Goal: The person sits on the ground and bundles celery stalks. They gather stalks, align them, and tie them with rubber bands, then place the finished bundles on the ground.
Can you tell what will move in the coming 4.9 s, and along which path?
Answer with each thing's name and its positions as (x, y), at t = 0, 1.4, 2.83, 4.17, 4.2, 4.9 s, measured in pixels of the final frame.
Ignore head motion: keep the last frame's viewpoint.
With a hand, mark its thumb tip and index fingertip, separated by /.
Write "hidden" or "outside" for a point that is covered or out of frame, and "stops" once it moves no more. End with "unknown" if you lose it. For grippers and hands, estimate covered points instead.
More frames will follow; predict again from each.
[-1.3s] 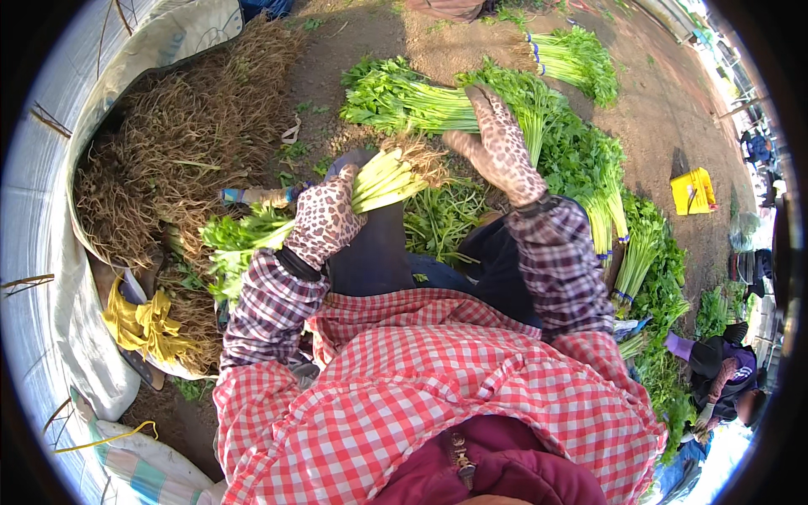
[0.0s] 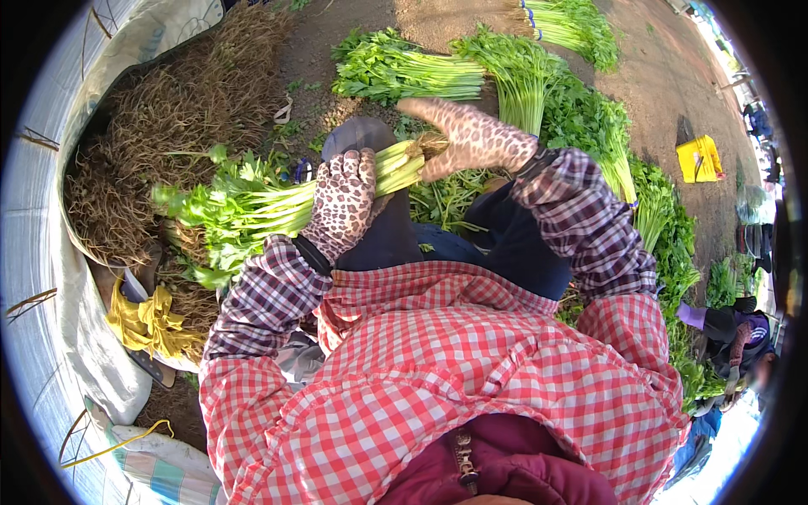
celery bunch with roots: (303, 199) (319, 211) (316, 181) (315, 181) (315, 181) (327, 187)
left hand: (383, 195)/(368, 148) (395, 203)/(377, 162) (387, 172)/(381, 128) (398, 179)/(389, 124) (399, 177)/(387, 121) (396, 188)/(392, 144)
right hand: (418, 179)/(400, 104) (428, 168)/(421, 153) (440, 114)/(429, 93) (414, 189)/(401, 126) (412, 190)/(404, 132) (435, 154)/(432, 145)

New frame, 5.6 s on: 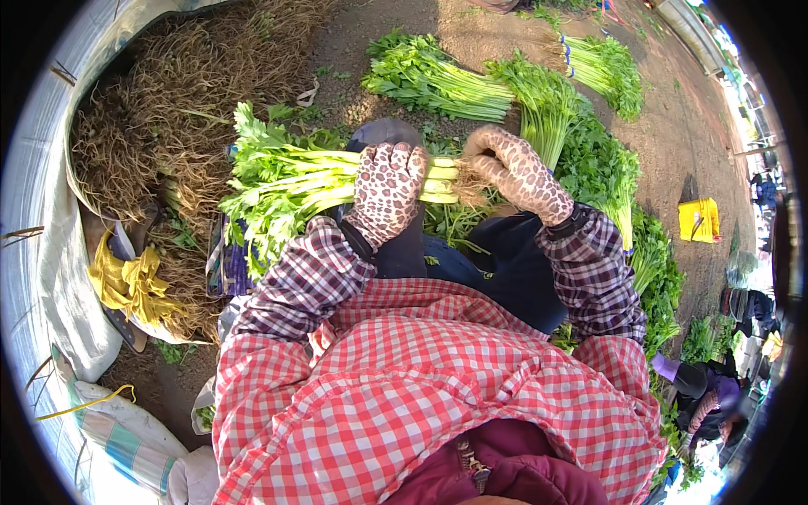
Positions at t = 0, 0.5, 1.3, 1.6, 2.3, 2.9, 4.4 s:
celery bunch with roots: (338, 177) (334, 173) (343, 184) (339, 185) (333, 199) (327, 174) (333, 186)
left hand: (415, 189)/(421, 150) (416, 194)/(423, 133) (412, 203)/(421, 164) (414, 202)/(419, 162) (407, 216)/(408, 172) (402, 180)/(398, 133) (405, 203)/(413, 149)
right hand: (465, 167)/(464, 144) (426, 207)/(431, 171) (462, 186)/(462, 181) (446, 183)/(452, 127) (464, 213)/(501, 156) (450, 162)/(470, 123) (456, 158)/(448, 141)

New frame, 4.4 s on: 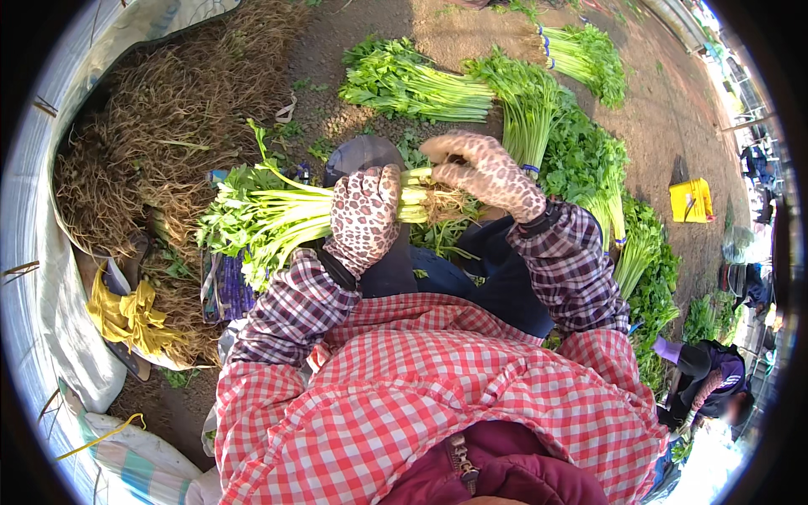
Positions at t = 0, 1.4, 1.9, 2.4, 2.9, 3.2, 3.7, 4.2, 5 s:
celery bunch with roots: (322, 207) (335, 192) (317, 204) (335, 193) (309, 197) (325, 198) (349, 189) (335, 198) (342, 196)
purple tape roll: hidden hidden hidden hidden (505, 252) (515, 260) (531, 246) (460, 228) (443, 216)
left hand: (392, 217)/(395, 165) (397, 199)/(385, 153) (401, 194)/(381, 143) (385, 184)/(381, 148) (343, 190)/(317, 147) (351, 196)/(329, 152) (373, 194)/(363, 150) (396, 186)/(389, 150) (408, 192)/(409, 150)
right hand: (437, 171)/(428, 155) (421, 160)/(427, 118) (403, 162)/(397, 154) (389, 137)/(385, 138) (529, 259)/(531, 255) (498, 271)/(510, 256) (527, 242)/(531, 233) (449, 223)/(450, 215) (420, 164)/(416, 163)

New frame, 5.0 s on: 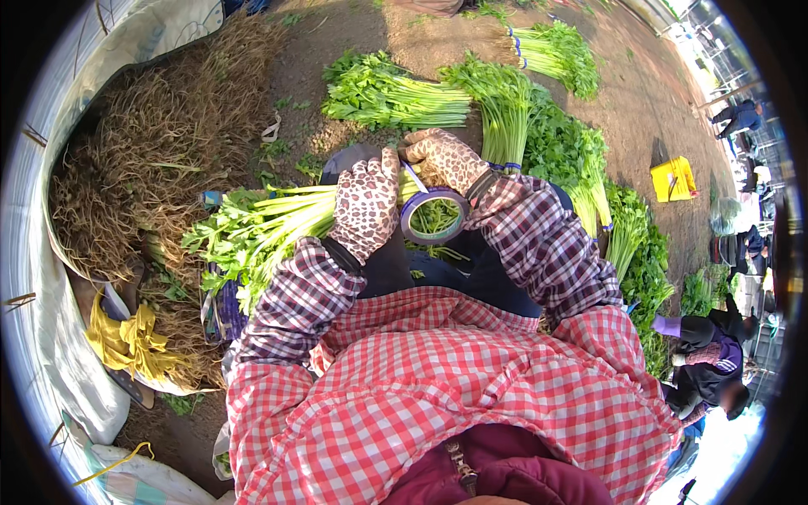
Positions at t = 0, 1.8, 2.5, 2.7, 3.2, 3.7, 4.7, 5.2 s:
celery bunch with roots: (322, 206) (313, 206) (306, 204) (307, 204) (305, 214) (302, 213) (306, 214) (300, 220)
purple tape roll: (433, 216) (401, 133) (447, 230) (419, 240) (403, 164) (413, 223) (421, 239) (352, 123)
left hand: (392, 195)/(389, 149) (375, 215)/(377, 169) (370, 182)/(370, 153) (378, 187)/(371, 148) (377, 196)/(370, 166) (374, 190)/(363, 155) (378, 185)/(364, 154) (374, 193)/(365, 154)
right hand: (402, 164)/(398, 164) (384, 156)/(368, 150) (418, 246)/(407, 203) (407, 236)/(400, 213) (406, 167)/(382, 146) (398, 204)/(394, 193) (411, 226)/(408, 211) (374, 144)/(355, 131)

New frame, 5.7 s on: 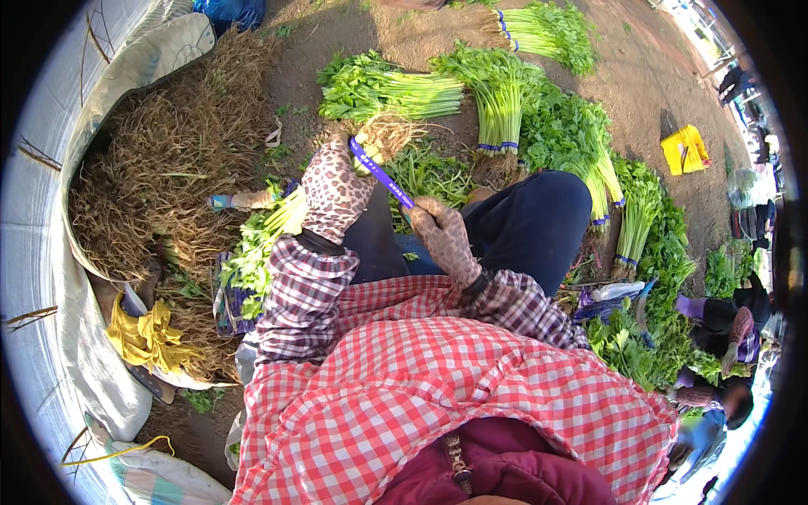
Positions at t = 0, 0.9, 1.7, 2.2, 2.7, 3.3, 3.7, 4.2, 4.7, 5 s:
celery bunch with roots: (309, 202) (310, 192) (314, 179) (311, 199) (313, 201) (302, 205) (301, 204) (308, 203) (306, 207) (306, 211)
purple tape roll: (423, 217) (384, 146) (516, 126) (564, 124) hidden hidden hidden hidden hidden hidden
left hand: (375, 173)/(352, 135) (358, 177)/(319, 125) (384, 152)/(347, 119) (365, 173)/(334, 129) (373, 177)/(353, 137) (383, 186)/(369, 148) (385, 203)/(374, 155) (389, 201)/(378, 154) (387, 194)/(376, 153) (364, 223)/(352, 172)
right hand: (412, 213)/(405, 213) (368, 159)/(367, 152) (369, 158)/(370, 153) (550, 127)/(551, 113) (547, 157)/(551, 154) (383, 182)/(378, 169) (389, 197)/(391, 189) (393, 175)/(393, 165) (387, 169)/(393, 148) (395, 214)/(377, 171)

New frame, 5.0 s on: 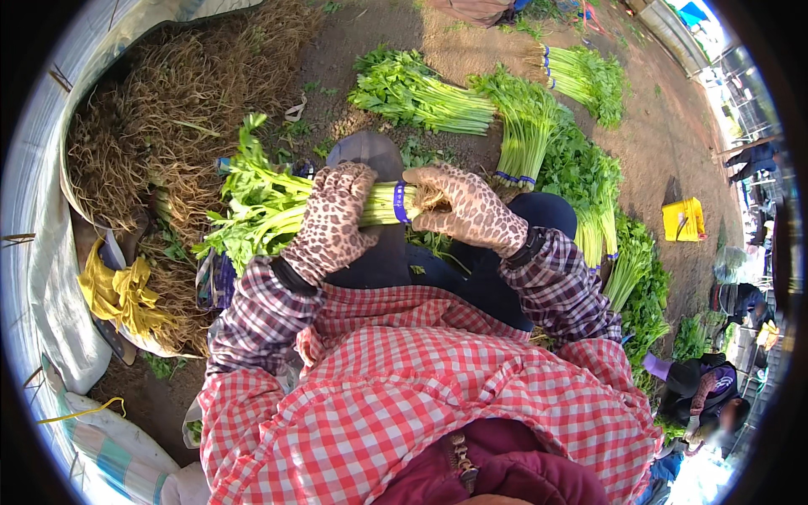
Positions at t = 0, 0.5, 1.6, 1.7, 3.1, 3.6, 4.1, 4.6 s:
celery bunch with roots: (322, 202) (324, 199) (322, 212) (319, 212) (416, 149) (392, 144) (395, 126) (381, 124)
single celery stalk: hidden hidden hidden hidden (461, 145) (533, 245) hidden hidden
left hand: (376, 228)/(380, 173) (407, 223)/(401, 170) (404, 219)/(404, 171) (398, 222)/(395, 175) (429, 171)/(438, 172) (401, 129)/(420, 138) (412, 132)/(417, 139) (392, 120)/(402, 127)
right hand: (414, 227)/(406, 179) (451, 189)/(444, 155) (404, 239)/(378, 170) (404, 239)/(381, 172) (473, 132)/(468, 132) (576, 206)/(570, 179) (445, 193)/(429, 193) (438, 202)/(432, 190)

